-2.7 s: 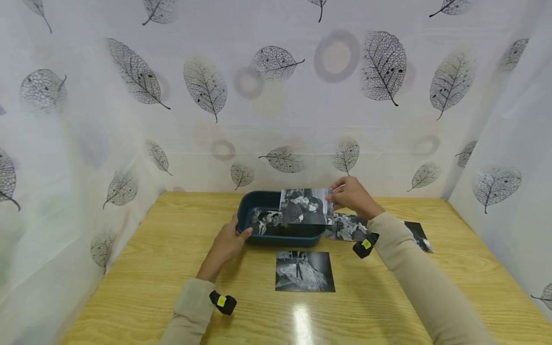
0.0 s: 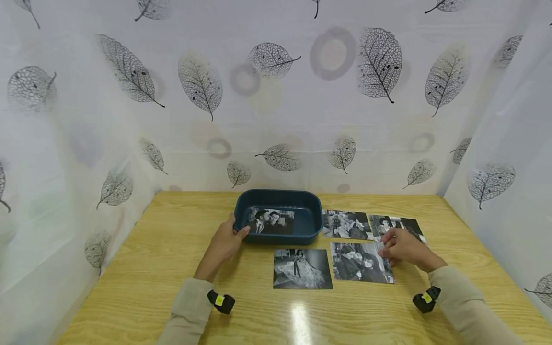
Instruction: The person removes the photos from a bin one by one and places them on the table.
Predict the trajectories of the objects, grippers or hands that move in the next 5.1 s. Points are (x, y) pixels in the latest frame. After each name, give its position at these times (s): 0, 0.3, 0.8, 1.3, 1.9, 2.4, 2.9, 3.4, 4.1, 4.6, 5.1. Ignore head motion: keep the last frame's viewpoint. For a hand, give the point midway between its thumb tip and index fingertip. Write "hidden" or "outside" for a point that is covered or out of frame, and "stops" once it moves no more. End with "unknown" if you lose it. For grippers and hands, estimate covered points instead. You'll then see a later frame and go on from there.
right hand: (381, 251) (381, 251) (382, 252) (381, 251) (375, 236) (343, 209) (306, 204) (287, 216) (283, 226) (285, 218) (286, 214)

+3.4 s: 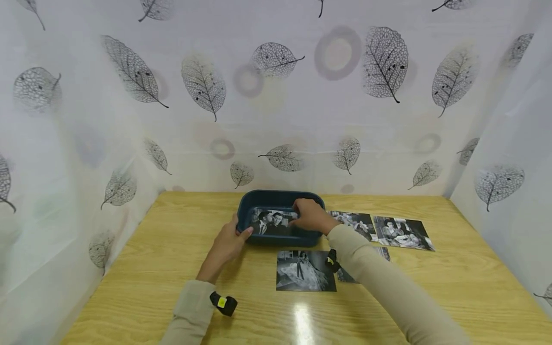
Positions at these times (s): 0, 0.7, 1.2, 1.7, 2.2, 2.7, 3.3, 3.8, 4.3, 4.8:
black-and-white photo of two men in suits: (275, 222) (273, 222) (274, 221) (274, 219) (278, 219) (283, 212) (309, 207) (358, 219) (407, 248) (428, 265)
right hand: (291, 217) (286, 227) (289, 219) (290, 215) (294, 210) (300, 202) (329, 196) (378, 207) (422, 235) (448, 253)

